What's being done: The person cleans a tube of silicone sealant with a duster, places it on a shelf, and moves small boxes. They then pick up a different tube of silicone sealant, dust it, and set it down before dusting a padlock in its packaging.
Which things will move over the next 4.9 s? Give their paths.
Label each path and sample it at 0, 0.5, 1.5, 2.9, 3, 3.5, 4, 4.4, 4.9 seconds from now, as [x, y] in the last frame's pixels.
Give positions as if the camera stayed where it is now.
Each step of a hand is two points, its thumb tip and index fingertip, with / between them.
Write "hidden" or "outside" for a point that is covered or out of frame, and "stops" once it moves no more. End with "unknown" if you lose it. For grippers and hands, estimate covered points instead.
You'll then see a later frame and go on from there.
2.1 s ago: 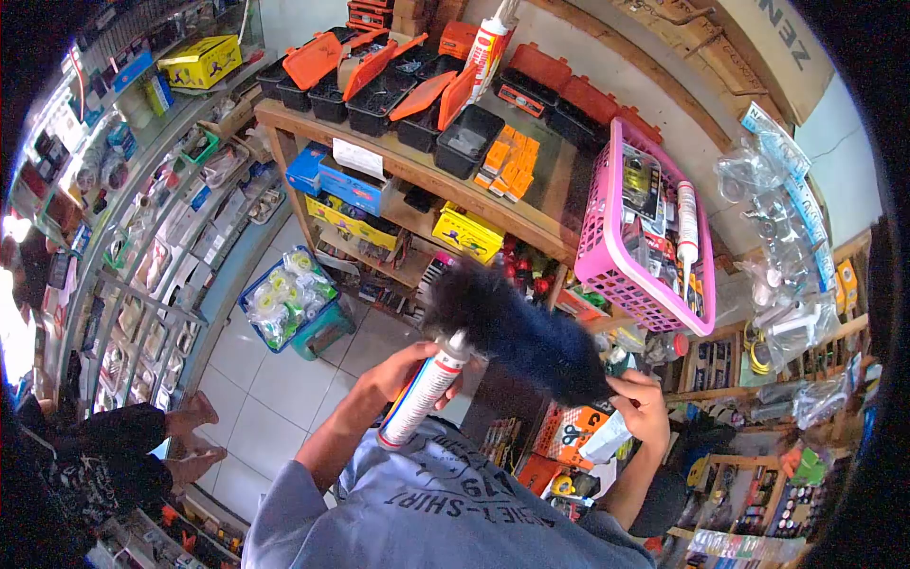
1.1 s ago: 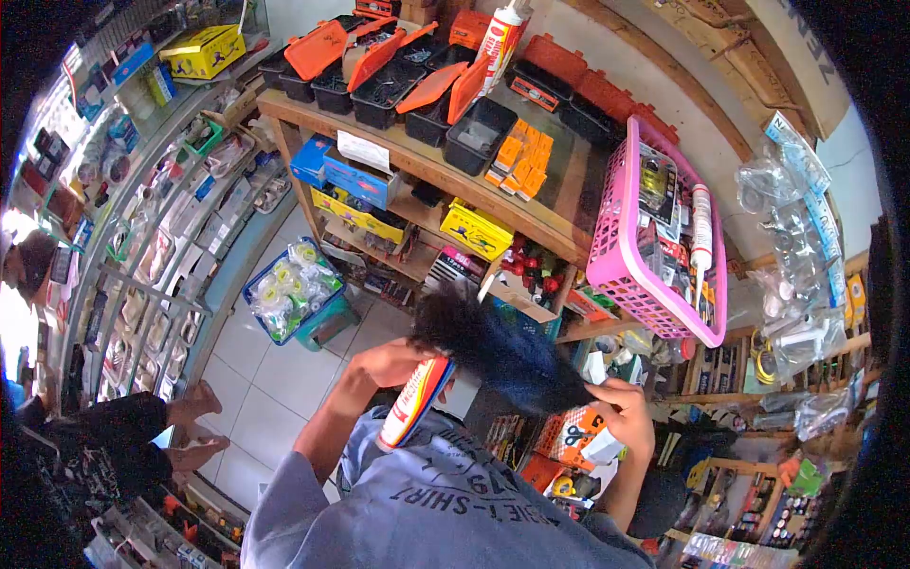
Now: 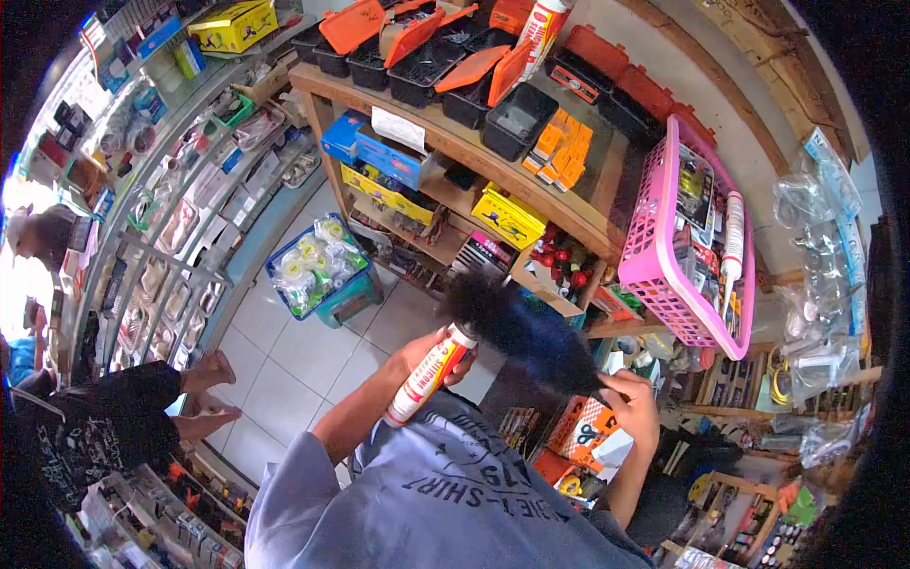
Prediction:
white silicone sealant tube: [431, 373] [425, 372] [413, 381] [410, 384] [415, 376] [408, 382] [406, 392] [408, 395] [414, 374]
black and blue feather duster: [529, 336] [519, 335] [506, 336] [501, 354] [514, 328] [505, 341] [510, 355] [523, 330] [558, 306]
left hand: [442, 330]/[470, 354] [434, 326]/[458, 356] [424, 330]/[458, 358] [420, 334]/[450, 348] [420, 338]/[449, 346] [419, 339]/[441, 347] [415, 345]/[450, 352] [424, 357]/[447, 382] [425, 343]/[451, 361]
right hand: [604, 397]/[597, 378] [591, 388]/[586, 363] [585, 388]/[578, 366] [594, 391]/[585, 369] [596, 388]/[589, 367] [591, 391]/[583, 368] [591, 397]/[584, 375] [593, 400]/[587, 379] [611, 386]/[611, 366]

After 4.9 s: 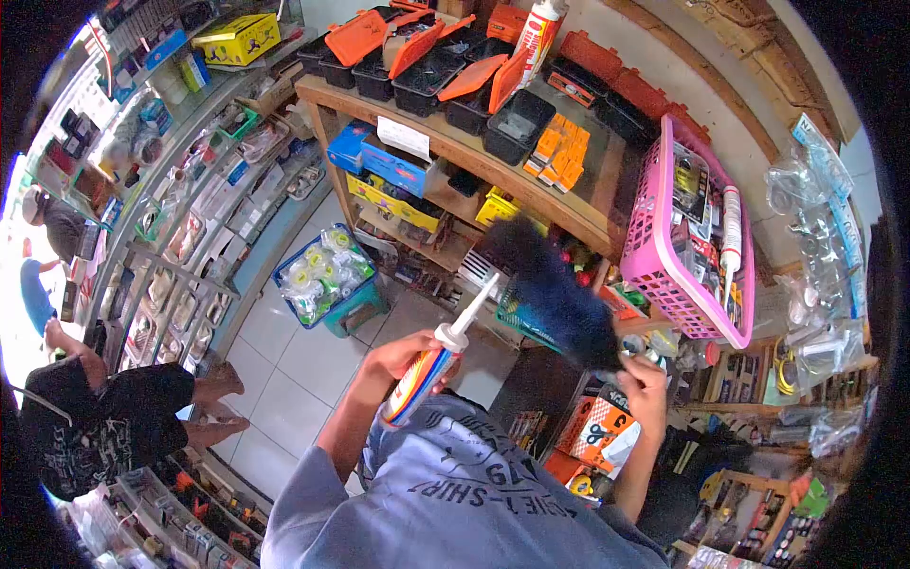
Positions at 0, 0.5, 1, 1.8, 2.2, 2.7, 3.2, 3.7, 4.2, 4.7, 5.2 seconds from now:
white silicone sealant tube: [425, 373] [432, 382] [425, 385] [430, 378] [417, 353] [431, 358] [427, 366] [421, 339] [442, 356] [437, 357] [414, 308]
black and blue feather duster: [563, 303] [504, 349] [517, 349] [503, 350] [514, 347] [499, 337] [522, 332] [484, 370] [507, 376] [518, 352] [423, 380]
left hand: [435, 341]/[460, 359] [450, 364]/[455, 343] [451, 361]/[455, 333] [457, 379]/[458, 371] [444, 346]/[439, 331] [450, 332]/[444, 321] [412, 346]/[440, 363] [405, 311]/[442, 319] [423, 324]/[460, 325] [444, 334]/[462, 332] [407, 297]/[426, 298]
right hand: [617, 379]/[616, 359] [594, 393]/[581, 375] [602, 387]/[593, 371] [586, 389]/[576, 372] [586, 395]/[579, 376] [564, 385]/[558, 367] [579, 398]/[579, 402] [561, 413]/[556, 401] [589, 421]/[587, 404] [577, 417]/[579, 402] [511, 405]/[508, 392]

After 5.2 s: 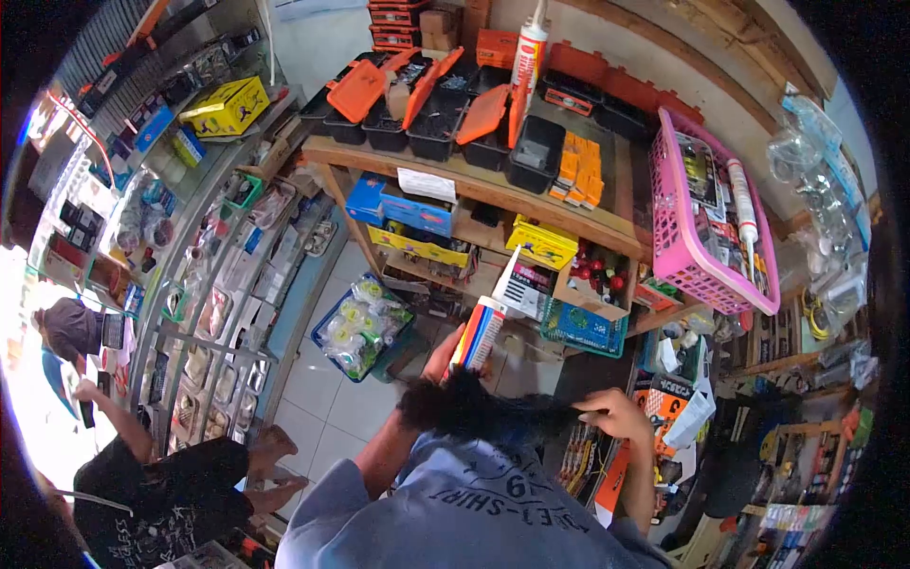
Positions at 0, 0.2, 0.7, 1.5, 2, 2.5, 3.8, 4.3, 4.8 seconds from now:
white silicone sealant tube: [472, 349] [453, 349] [459, 349] [479, 361] [471, 372] [472, 367] [476, 364] [435, 332] [401, 324]
black and blue feather duster: [495, 414] [504, 369] [549, 325] [542, 383] [532, 420] [532, 425] [560, 328] [504, 378] [458, 379]
left hand: [464, 340]/[482, 336] [440, 329]/[462, 332] [455, 305]/[485, 315] [465, 325]/[493, 330] [462, 318]/[499, 323] [455, 311]/[486, 310] [458, 337]/[495, 345] [410, 319]/[448, 316] [392, 306]/[416, 306]
right hand: [581, 418]/[576, 407] [583, 416]/[578, 403] [608, 414]/[600, 396] [631, 417]/[622, 400] [631, 422]/[621, 409] [623, 420]/[614, 405] [636, 393]/[634, 383] [597, 378]/[591, 364] [554, 377]/[542, 365]

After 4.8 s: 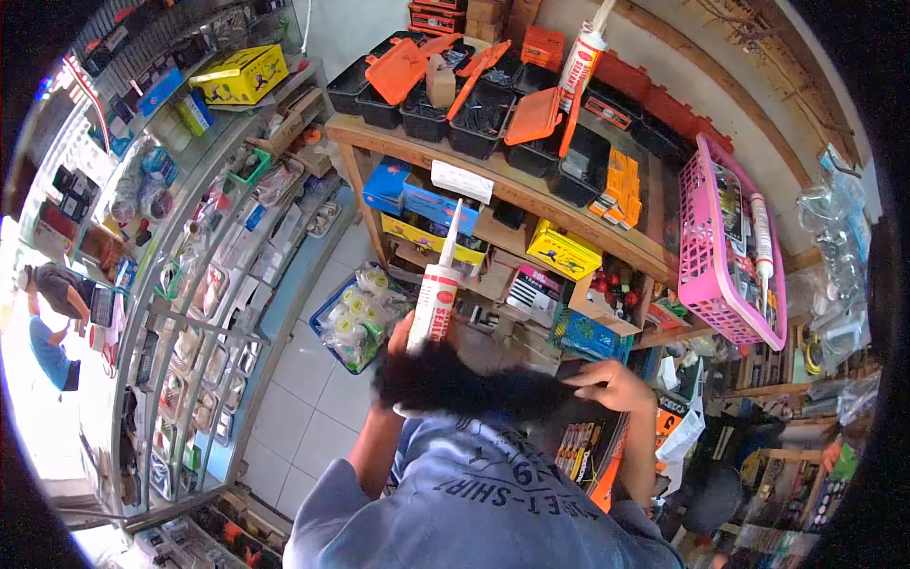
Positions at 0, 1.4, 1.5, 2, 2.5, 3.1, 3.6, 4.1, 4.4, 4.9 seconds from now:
white silicone sealant tube: [428, 330] [436, 345] [443, 333] [448, 354] [469, 344] [456, 347] [459, 340] [473, 336] [461, 334] [410, 297]
black and blue feather duster: [481, 390] [514, 323] [481, 390] [530, 336] [506, 389] [514, 360] [492, 392] [530, 343] [548, 358] [514, 385]
left hand: [420, 311]/[444, 312] [418, 313]/[447, 319] [426, 309]/[461, 318] [441, 315]/[465, 321] [476, 321]/[485, 314] [457, 306]/[484, 314] [467, 309]/[485, 311] [470, 289]/[490, 299] [441, 293]/[462, 300] [373, 271]/[402, 271]
right hand: [578, 395]/[567, 382] [574, 400]/[568, 384] [571, 407]/[563, 391] [580, 407]/[576, 394] [586, 409]/[581, 395] [583, 404]/[577, 389] [576, 409]/[570, 396] [580, 414]/[577, 403] [599, 423]/[596, 413] [574, 444]/[573, 432]

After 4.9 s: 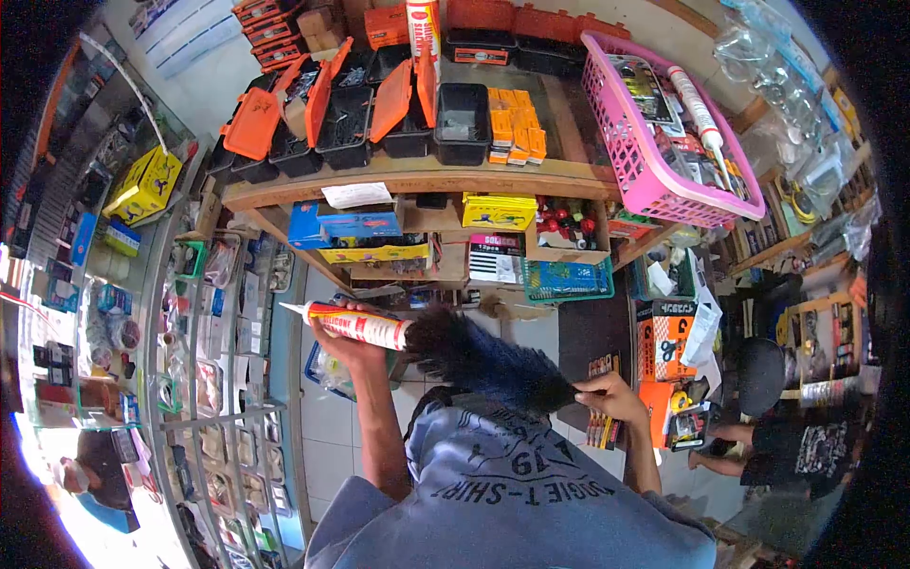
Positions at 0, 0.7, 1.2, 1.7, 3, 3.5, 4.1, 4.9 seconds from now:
white silicone sealant tube: [355, 326] [344, 321] [336, 321] [328, 321] [329, 387] [365, 390] [384, 381] [453, 267]
black and blue feather duster: [493, 364] [487, 365] [484, 365] [508, 332] [590, 173] [575, 116] [567, 107] [573, 80]
left hand: [312, 317]/[338, 305] [288, 317]/[315, 293] [274, 321]/[297, 293] [267, 326]/[289, 299] [292, 376]/[310, 359] [334, 370]/[350, 357] [360, 357]/[374, 345] [471, 331]/[455, 227]
right hand: [577, 399]/[572, 386] [552, 401]/[544, 395] [550, 401]/[547, 399] [583, 378]/[581, 365] [621, 262]/[625, 242] [600, 173]/[598, 144] [592, 179]/[591, 140] [462, 317]/[439, 242]

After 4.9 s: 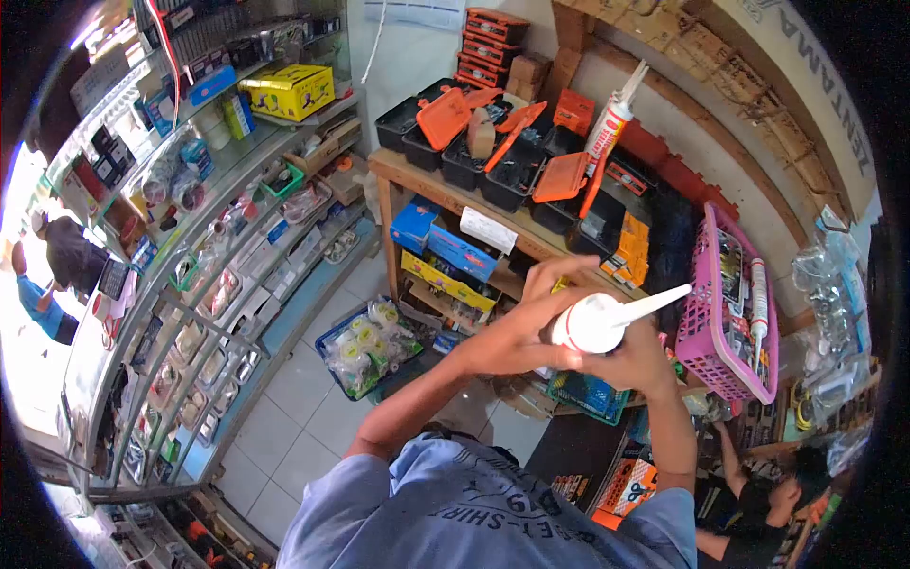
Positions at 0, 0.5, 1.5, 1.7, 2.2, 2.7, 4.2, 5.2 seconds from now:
white silicone sealant tube: [586, 324] [706, 220] [651, 145] [638, 145] [623, 144] stops
left hand: [584, 371]/[602, 299] [634, 268]/[628, 205] [463, 393]/[467, 380] [427, 439]/[431, 425] [384, 488]/[391, 472] [381, 501]/[389, 485] [378, 466]/[391, 457] [397, 433]/[407, 431]
right hand: [569, 362]/[578, 303] [689, 240]/[705, 190] [652, 137]/[658, 128] [638, 129]/[644, 126] [622, 132]/[631, 127] [625, 133]/[629, 127] [674, 107]/[684, 119] [771, 330]/[777, 320]

